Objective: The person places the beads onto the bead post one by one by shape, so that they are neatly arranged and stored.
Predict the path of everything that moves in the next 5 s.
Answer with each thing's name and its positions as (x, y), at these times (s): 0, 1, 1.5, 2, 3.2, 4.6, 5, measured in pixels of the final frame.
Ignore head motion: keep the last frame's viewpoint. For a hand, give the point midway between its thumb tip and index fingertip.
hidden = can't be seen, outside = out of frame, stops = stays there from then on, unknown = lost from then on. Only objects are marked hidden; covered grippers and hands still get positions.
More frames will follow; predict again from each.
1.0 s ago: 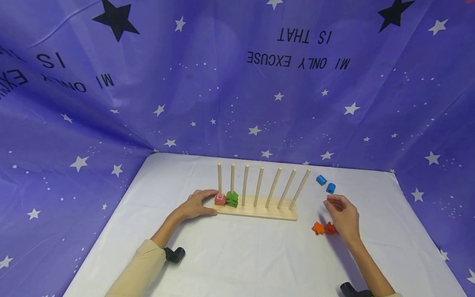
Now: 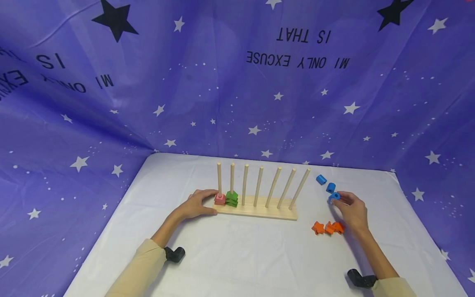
blue cylinder bead: (335, 197) (276, 167) (245, 159) (246, 166) (242, 201) stops
right hand: (336, 197) (275, 167) (243, 160) (243, 168) (244, 202) (335, 186) (330, 190)

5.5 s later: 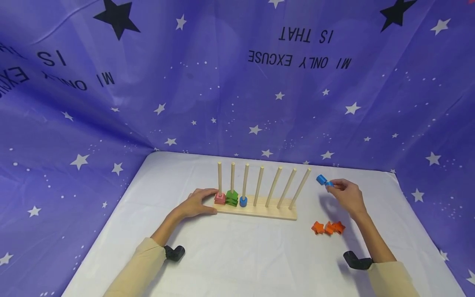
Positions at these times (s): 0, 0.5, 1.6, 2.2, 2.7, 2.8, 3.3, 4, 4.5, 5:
blue cylinder bead: (329, 185) (318, 168) (247, 159) (247, 169) (244, 196) stops
right hand: (329, 185) (315, 167) (244, 160) (243, 170) (241, 196) (241, 197) (267, 206) (324, 180) (324, 178) (324, 184)

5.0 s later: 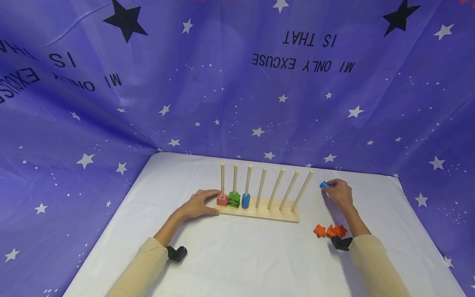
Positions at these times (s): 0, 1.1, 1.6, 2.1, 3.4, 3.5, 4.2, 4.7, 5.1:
blue cylinder bead: (324, 186) (309, 159) (260, 162) (252, 161) (246, 192) stops
right hand: (327, 186) (306, 162) (257, 164) (247, 164) (279, 211) (288, 211) (345, 231) (343, 233) (342, 234)

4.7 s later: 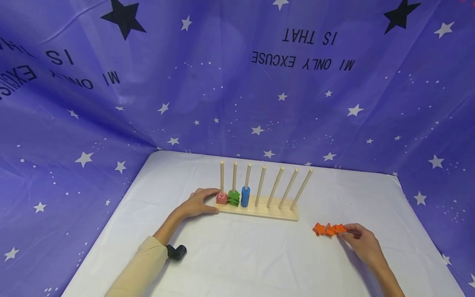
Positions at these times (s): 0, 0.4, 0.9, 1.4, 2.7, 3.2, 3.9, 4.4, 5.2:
orange star bead: (340, 229) (343, 231) (346, 214) (315, 185) (263, 172) (257, 200) stops
right hand: (342, 232) (342, 233) (344, 215) (314, 186) (263, 174) (257, 202) (295, 211) (332, 226) (329, 225)

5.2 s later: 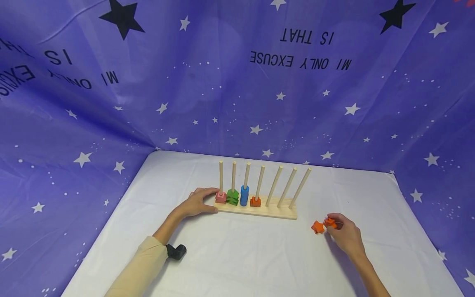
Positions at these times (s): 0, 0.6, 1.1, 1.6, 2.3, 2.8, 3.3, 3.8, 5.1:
orange star bead: (330, 223) (321, 201) (296, 188) (283, 179) (268, 161) (262, 168) (257, 197) stops
right hand: (328, 223) (320, 201) (294, 188) (281, 180) (266, 161) (263, 167) (257, 196) (270, 208) (309, 225)

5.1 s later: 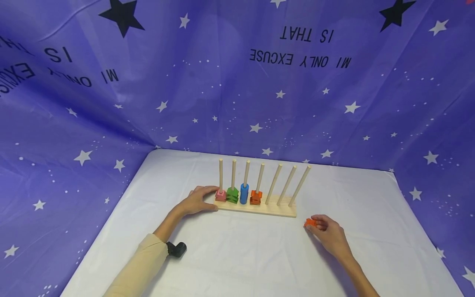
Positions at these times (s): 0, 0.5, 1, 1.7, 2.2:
orange star bead: (311, 224) (294, 198) (281, 180) (266, 160) (262, 162)
right hand: (309, 223) (292, 202) (279, 183) (265, 160) (261, 161)

